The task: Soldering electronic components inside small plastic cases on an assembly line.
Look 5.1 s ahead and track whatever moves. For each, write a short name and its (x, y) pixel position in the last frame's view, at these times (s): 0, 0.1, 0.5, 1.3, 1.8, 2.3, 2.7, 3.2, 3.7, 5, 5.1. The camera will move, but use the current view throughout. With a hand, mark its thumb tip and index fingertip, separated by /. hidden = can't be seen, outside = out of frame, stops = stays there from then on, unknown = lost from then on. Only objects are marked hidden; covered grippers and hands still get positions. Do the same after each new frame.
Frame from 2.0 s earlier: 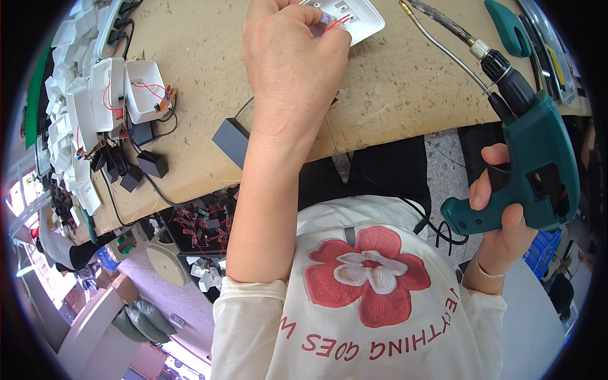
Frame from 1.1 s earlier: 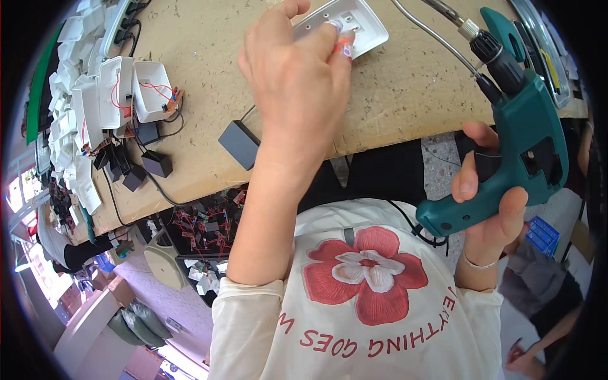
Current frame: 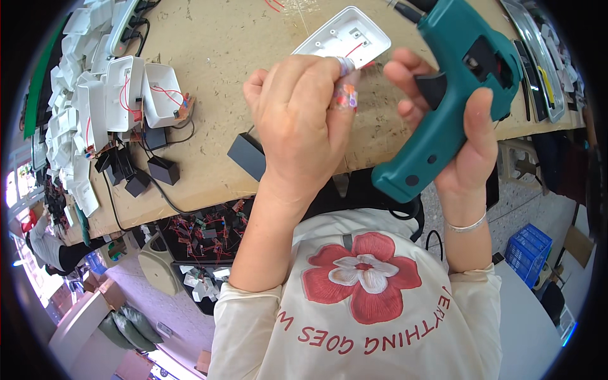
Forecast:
green soldering gun: (461, 66) (461, 61) (457, 67) (517, 161) (490, 167) (487, 148) stops
white plastic case: (344, 46) (343, 45) (358, 54) (364, 56) stops
left hand: (345, 87)/(341, 75) (340, 77)/(331, 64) (351, 74)/(344, 61) (355, 63)/(354, 48) (377, 49)/(376, 44) (374, 47)/(374, 45) (377, 46)/(376, 45) (375, 46)/(373, 45) (365, 58)/(366, 51) (376, 45)/(374, 41) (376, 46)/(373, 42)
right hand: (486, 87)/(412, 42) (497, 69)/(420, 22) (479, 71)/(423, 39) (508, 215)/(485, 136) (471, 218)/(469, 158) (464, 199)/(466, 148) (463, 197)/(465, 148) (458, 196)/(472, 144) (457, 198)/(471, 148) (459, 200)/(475, 136) (460, 200)/(475, 136)

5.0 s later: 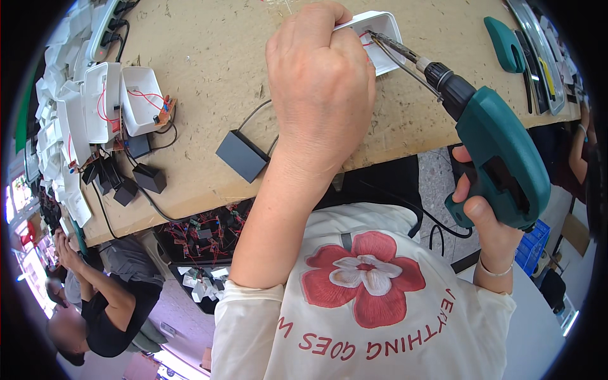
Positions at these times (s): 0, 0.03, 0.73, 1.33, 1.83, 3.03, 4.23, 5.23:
green soldering gun: (495, 142) (495, 143) (511, 170) (522, 170) (523, 177) (513, 129) (477, 84) (500, 95)
white plastic case: (361, 45) (361, 45) (362, 43) (355, 32) (343, 28) (108, 94) stops
black box with circuit board and red wires: (242, 156) (242, 156) (242, 153) (237, 149) (258, 142) (139, 136) stops
left hand: (375, 32)/(372, 27) (374, 33)/(371, 29) (356, 47)/(355, 38) (349, 41)/(342, 30) (337, 79)/(286, 23) (78, 138)/(59, 142) unknown
right hand: (464, 202)/(479, 131) (465, 201)/(480, 131) (482, 225)/(488, 153) (499, 224)/(499, 153) (507, 223)/(510, 155) (512, 174)/(492, 114) (492, 118)/(455, 81) (514, 134)/(479, 86)

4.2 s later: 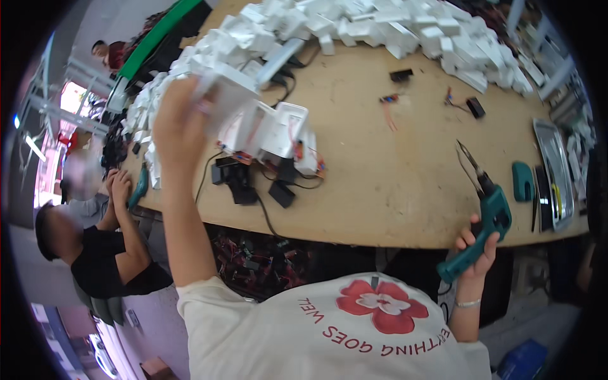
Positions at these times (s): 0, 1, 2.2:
green soldering gun: (492, 214) (504, 220) (480, 227)
white plastic case: (226, 98) (429, 189) (429, 189)
black box with circuit board and red wires: (401, 78) (403, 81) (361, 202)
left hand: (211, 106)/(210, 82) (379, 115)/(383, 112) (414, 221)/(417, 210)
right hand: (496, 235)/(480, 211) (508, 244)/(492, 215) (490, 245)/(469, 207)

